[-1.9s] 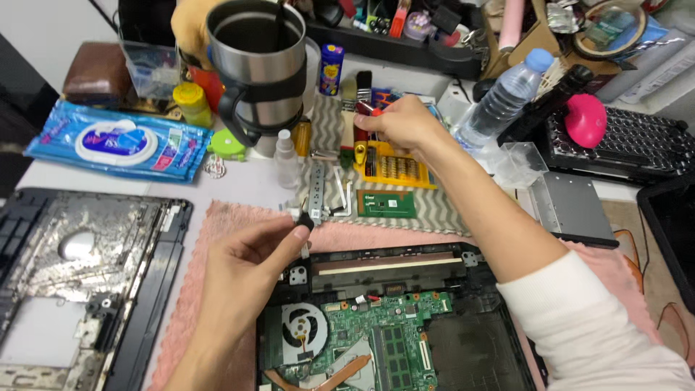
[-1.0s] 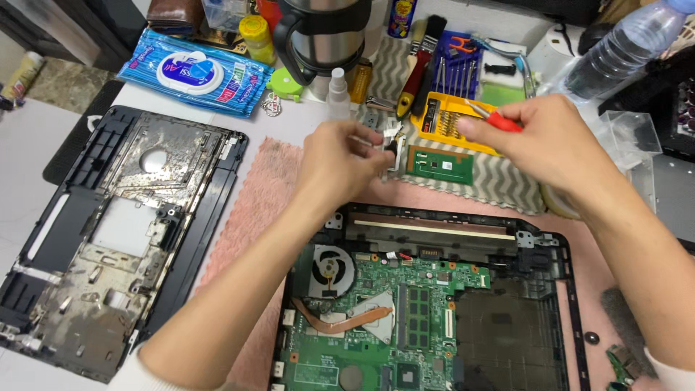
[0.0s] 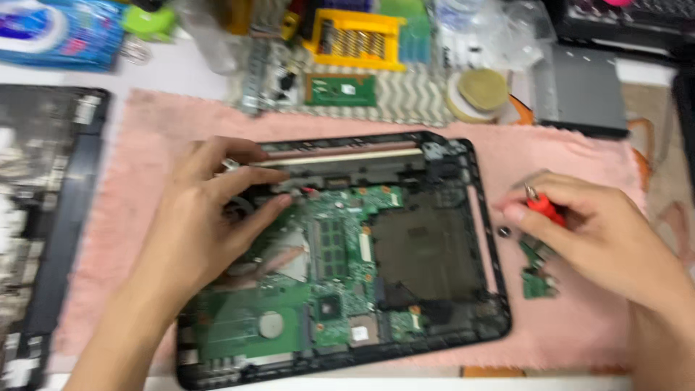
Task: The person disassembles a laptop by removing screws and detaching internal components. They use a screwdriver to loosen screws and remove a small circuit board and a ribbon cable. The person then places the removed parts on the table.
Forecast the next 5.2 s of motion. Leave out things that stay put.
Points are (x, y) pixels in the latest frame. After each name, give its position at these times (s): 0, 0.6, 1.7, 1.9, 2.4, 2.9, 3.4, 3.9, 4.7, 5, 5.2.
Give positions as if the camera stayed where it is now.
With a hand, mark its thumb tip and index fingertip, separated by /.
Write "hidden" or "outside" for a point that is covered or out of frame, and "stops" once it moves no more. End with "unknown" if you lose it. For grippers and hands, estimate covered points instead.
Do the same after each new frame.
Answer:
red-handled screwdriver: (542, 207) (585, 287) (611, 296) (581, 282) (582, 286) (590, 204) (420, 75) (414, 89) (374, 85) (372, 82) (366, 80)
small narrow circuit board: (537, 245) (537, 245) (564, 261) (565, 249) (402, 121) (392, 79) (384, 63) stops
small wireless card with silver shield: (528, 252) (528, 252) hidden hidden (530, 259) (509, 186) (382, 89) (383, 87) hidden hidden hidden
black laptop bottom case: (342, 258) (328, 251) (342, 239) stops
green rectangular touchpad board: (340, 90) (340, 90) (340, 90) (340, 90) (340, 90) (340, 90) (340, 90) (340, 90) (334, 81) (333, 79) (325, 75)
left hand: (286, 197)/(287, 176) (298, 193)/(298, 182) (525, 255)/(539, 248) (538, 256)/(559, 238) (386, 117)/(387, 97) (383, 88)/(378, 60) (337, 106)/(337, 71) (341, 108)/(341, 72) (289, 113)/(279, 78) (288, 109)/(284, 104) (295, 113)/(285, 107)
right hand: (511, 214)/(503, 222) (547, 306)/(541, 266) (572, 280)/(568, 267) (544, 269)/(553, 243) (539, 270)/(548, 269) (529, 195)/(527, 185) (396, 89)/(392, 78) (393, 103)/(385, 83) (350, 102)/(343, 68) (349, 104)/(345, 68) (343, 97)/(339, 65)

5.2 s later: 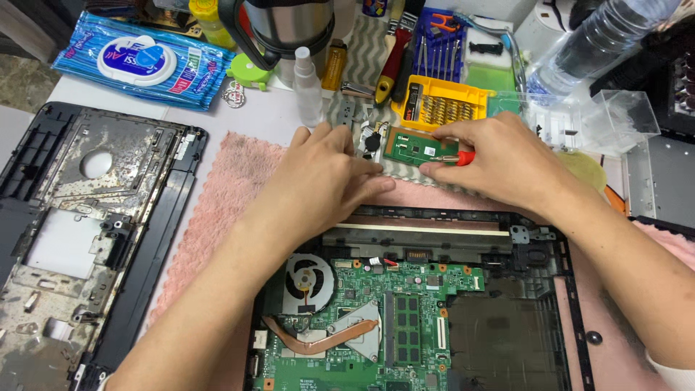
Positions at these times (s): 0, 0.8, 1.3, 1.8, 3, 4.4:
red-handled screwdriver: (462, 159) (456, 163) (489, 149) (476, 144) (527, 177) outside
left hand: (390, 186)/(376, 174) (395, 194)/(375, 174) (395, 195)/(380, 176) (395, 196)/(384, 173) (397, 195)/(386, 165) (364, 179)/(376, 166)
right hand: (436, 172)/(433, 138) (426, 166)/(431, 144) (474, 139)/(473, 137) (464, 132)/(467, 139) (488, 183)/(500, 152) outside

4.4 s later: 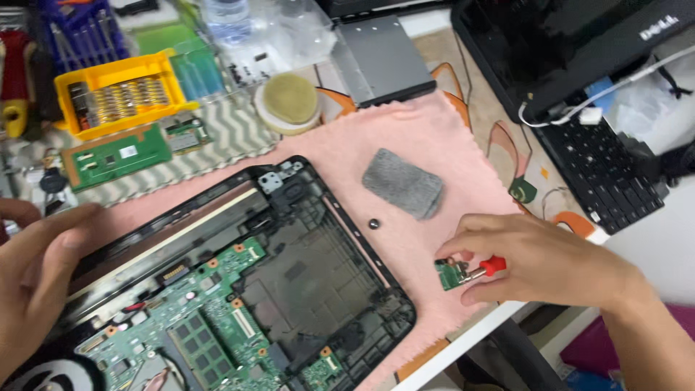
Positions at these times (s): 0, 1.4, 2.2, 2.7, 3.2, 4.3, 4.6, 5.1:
red-handled screwdriver: (489, 266) (223, 110) (273, 375) outside outside (197, 150) (130, 129) (156, 137)
small green USB port board: (452, 273) (197, 124) (211, 122) stops
green RAM stick: (202, 350) (202, 350) (202, 350) (202, 350) (195, 342) (135, 168) (102, 165) (97, 181)
left hand: (69, 232)/(88, 205) (68, 239)/(70, 221) (156, 320)/(129, 258) (189, 319)/(142, 219) (179, 299)/(150, 212) outside stops
right hand: (463, 289)/(440, 266) (212, 121)/(183, 100) (243, 382)/(199, 359) (256, 380)/(203, 387) (265, 383)/(213, 382) (173, 174)/(182, 170) (120, 164)/(148, 143) (144, 175)/(137, 149)

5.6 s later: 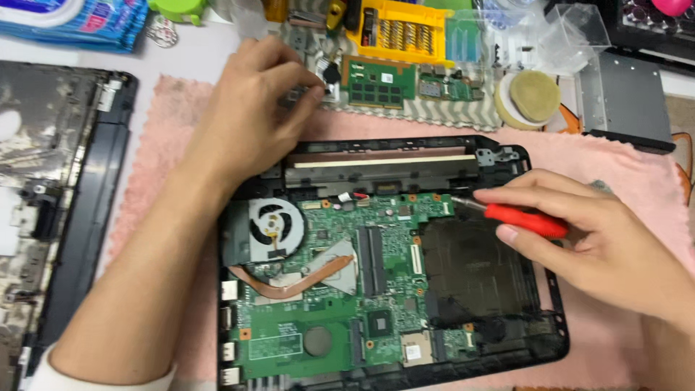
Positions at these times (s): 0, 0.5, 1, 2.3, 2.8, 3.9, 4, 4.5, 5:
red-handled screwdriver: (521, 218) (585, 198) (591, 197) (451, 343) (458, 353) (476, 304) (476, 305) (478, 292) (491, 269)
green motherboard with fan: (339, 279) (339, 279) (339, 279) (339, 279) (339, 279) (355, 283) (350, 285) (349, 289) (353, 275)
black laptop bottom case: (389, 264) (389, 264) (389, 264) (389, 264) (389, 264) (389, 264) (389, 264) (390, 274) (393, 280)
left hand: (321, 89)/(316, 87) (315, 91)/(311, 96) (316, 89)/(313, 94) outside/(440, 372) outside/(437, 363) (355, 333)/(348, 303) (306, 307)/(300, 280) (230, 296)/(239, 246) (192, 288)/(193, 237)
right hand: (505, 233)/(477, 191) (583, 215)/(570, 186) (603, 192)/(550, 178) (441, 342)/(432, 323) (443, 339)/(445, 339) (446, 314)/(433, 289) (447, 316)/(433, 292) (452, 306)/(447, 305) (444, 277)/(477, 288)

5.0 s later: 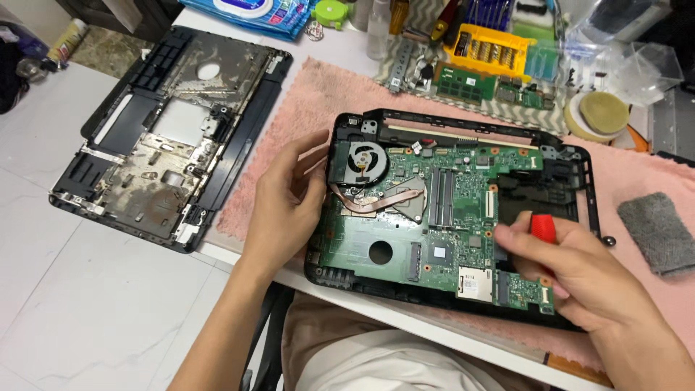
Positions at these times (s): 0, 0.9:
red-handled screwdriver: (542, 229) (682, 255)
green motherboard with fan: (421, 212) (511, 232)
right hand: (497, 233)/(526, 246) (623, 266)/(653, 266)

